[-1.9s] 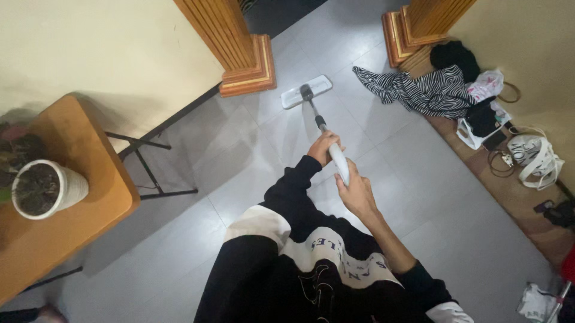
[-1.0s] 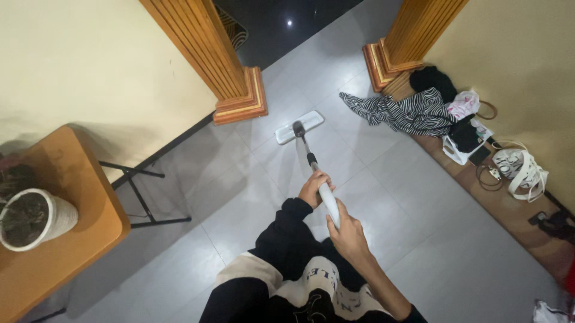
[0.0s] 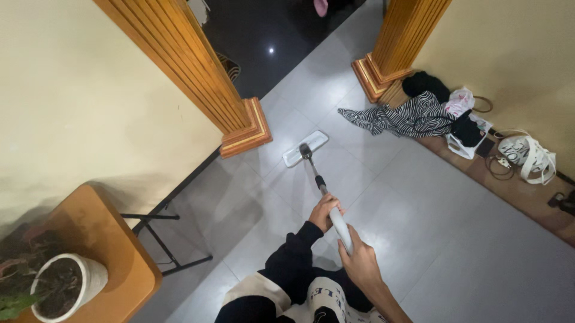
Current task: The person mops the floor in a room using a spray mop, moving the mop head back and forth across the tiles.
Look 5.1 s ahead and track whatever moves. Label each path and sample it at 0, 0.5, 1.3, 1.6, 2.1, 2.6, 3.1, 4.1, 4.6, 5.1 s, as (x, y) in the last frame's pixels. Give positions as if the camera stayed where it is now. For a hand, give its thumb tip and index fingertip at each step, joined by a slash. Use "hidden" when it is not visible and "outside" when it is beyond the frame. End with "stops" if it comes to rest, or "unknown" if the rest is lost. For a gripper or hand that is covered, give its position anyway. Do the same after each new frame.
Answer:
white and grey spray mop: (320, 181) (336, 217) (423, 306) (424, 306) (369, 297) outside outside (556, 314) (543, 317) (497, 319)
left hand: (343, 212)/(337, 210) (361, 245)/(355, 242) outside outside outside outside outside outside outside outside
right hand: (340, 243)/(346, 227) (359, 290)/(369, 268) outside outside outside outside outside outside outside outside

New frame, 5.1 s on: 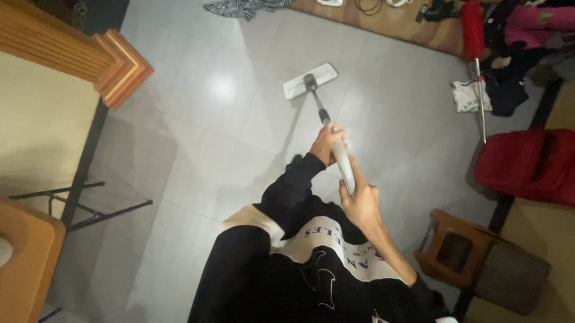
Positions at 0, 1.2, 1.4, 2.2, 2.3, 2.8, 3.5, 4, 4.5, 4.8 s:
white and grey spray mop: (324, 116) (353, 82) (365, 102) (430, 105) (441, 91) (474, 126) (447, 143) (403, 118) (341, 139) (311, 105)
left hand: (346, 149)/(342, 142) (371, 127)/(373, 120) (379, 150)/(381, 147) (417, 150)/(415, 140) (427, 143)/(424, 132) (463, 189)/(459, 177) (457, 191)/(458, 184) (422, 158)/(424, 148) (378, 176)/(369, 170) (342, 134)/(334, 131)
right hand: (343, 184)/(353, 156) (363, 154)/(381, 130) (372, 181)/(395, 158) (402, 173)/(428, 152) (415, 162)/(440, 137) (462, 207)/(493, 187) (479, 237)/(504, 203) (439, 200)/(450, 166) (393, 219)/(386, 182) (347, 173)/(342, 138)

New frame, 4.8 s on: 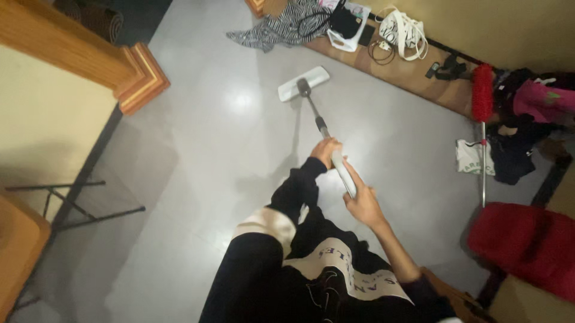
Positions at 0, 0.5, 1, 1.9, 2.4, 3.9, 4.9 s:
white and grey spray mop: (321, 124) (303, 134) (307, 116) (318, 122) (289, 98) (334, 100) (430, 186)
left hand: (346, 157)/(339, 152) (340, 161)/(330, 159) (344, 141)/(338, 134) (339, 162)/(331, 160) (310, 137)/(306, 132) (325, 143)/(324, 134) (401, 222)/(406, 213)
right hand: (347, 195)/(347, 159) (345, 197)/(339, 173) (353, 164)/(355, 143) (325, 199)/(335, 185) (304, 166)/(309, 142) (293, 166)/(309, 141) (385, 238)/(412, 227)

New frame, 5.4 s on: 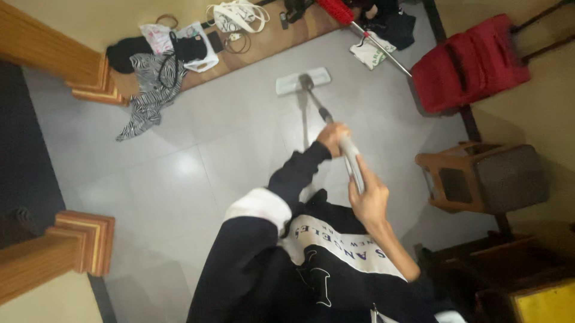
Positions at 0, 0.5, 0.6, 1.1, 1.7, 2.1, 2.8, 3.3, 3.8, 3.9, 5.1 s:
white and grey spray mop: (324, 114) (299, 135) (288, 139) (249, 122) (202, 134) (228, 132) (295, 120) (334, 105) (333, 104) (329, 99) (320, 96)
left hand: (349, 147)/(345, 141) (335, 161)/(323, 159) (320, 164)/(310, 161) (290, 147)/(283, 144) (247, 146)/(241, 143) (276, 142)/(269, 134) (329, 139)/(324, 133) (363, 144)/(362, 140) (355, 149)/(349, 143) (348, 147)/(343, 138) (352, 132)/(336, 130)
right hand: (354, 179)/(358, 157) (339, 197)/(343, 173) (320, 203)/(323, 180) (271, 181)/(278, 158) (230, 186)/(229, 163) (263, 180)/(260, 153) (342, 176)/(339, 148) (364, 178)/(377, 154) (344, 188)/(356, 156) (334, 185)/(345, 153) (353, 167)/(356, 136)

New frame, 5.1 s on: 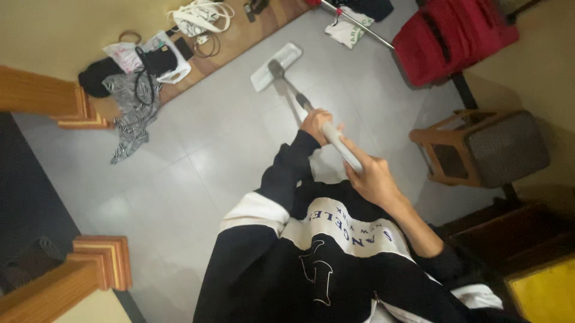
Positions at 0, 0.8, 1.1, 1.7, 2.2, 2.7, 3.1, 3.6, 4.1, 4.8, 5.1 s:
white and grey spray mop: (303, 100) (271, 153) (267, 154) (244, 188) (211, 166) (176, 171) (197, 173) (239, 150) (289, 164) (302, 139) (316, 157)
left hand: (341, 127)/(326, 128) (301, 173)/(291, 176) (296, 175)/(287, 175) (288, 207)/(276, 206) (256, 182)/(247, 177) (225, 182)/(213, 181) (245, 191)/(235, 188) (270, 179)/(263, 170) (326, 189)/(320, 179) (342, 154)/(338, 150) (359, 180)/(358, 170)
right hand: (346, 166)/(344, 137) (307, 229)/(298, 198) (302, 226)/(289, 196) (277, 260)/(277, 237) (237, 226)/(236, 200) (208, 228)/(202, 206) (229, 245)/(223, 216) (255, 229)/(252, 207) (318, 245)/(319, 218) (344, 201)/(348, 174) (360, 227)/(366, 203)

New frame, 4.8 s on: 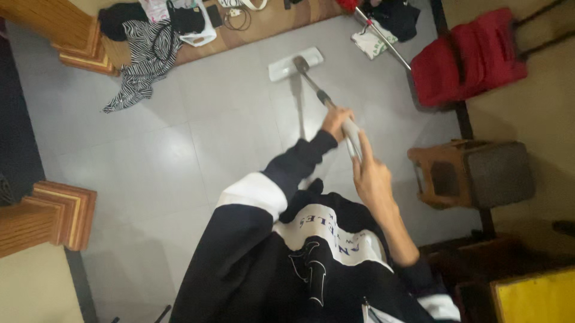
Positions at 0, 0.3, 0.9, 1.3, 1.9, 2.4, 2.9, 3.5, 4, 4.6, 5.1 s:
white and grey spray mop: (323, 97) (333, 117) (311, 132) (278, 149) (254, 133) (256, 110) (275, 119) (289, 100) (310, 100) (383, 95) (390, 76)
left hand: (355, 126)/(352, 120) (366, 154)/(367, 144) (351, 157)/(348, 149) (319, 172)/(311, 173) (296, 150)/(291, 148) (302, 124)/(298, 117) (321, 143)/(315, 140) (333, 127)/(329, 121) (333, 140)/(328, 132) (414, 142)/(405, 132) (413, 107)/(411, 96)
right hand: (355, 159)/(365, 131) (367, 183)/(379, 159) (360, 192)/(360, 160) (325, 216)/(323, 191) (287, 195)/(291, 165) (305, 157)/(302, 131) (322, 177)/(330, 157) (330, 163)/(342, 131) (317, 172)/(325, 151) (418, 166)/(432, 146) (438, 139)/(450, 119)

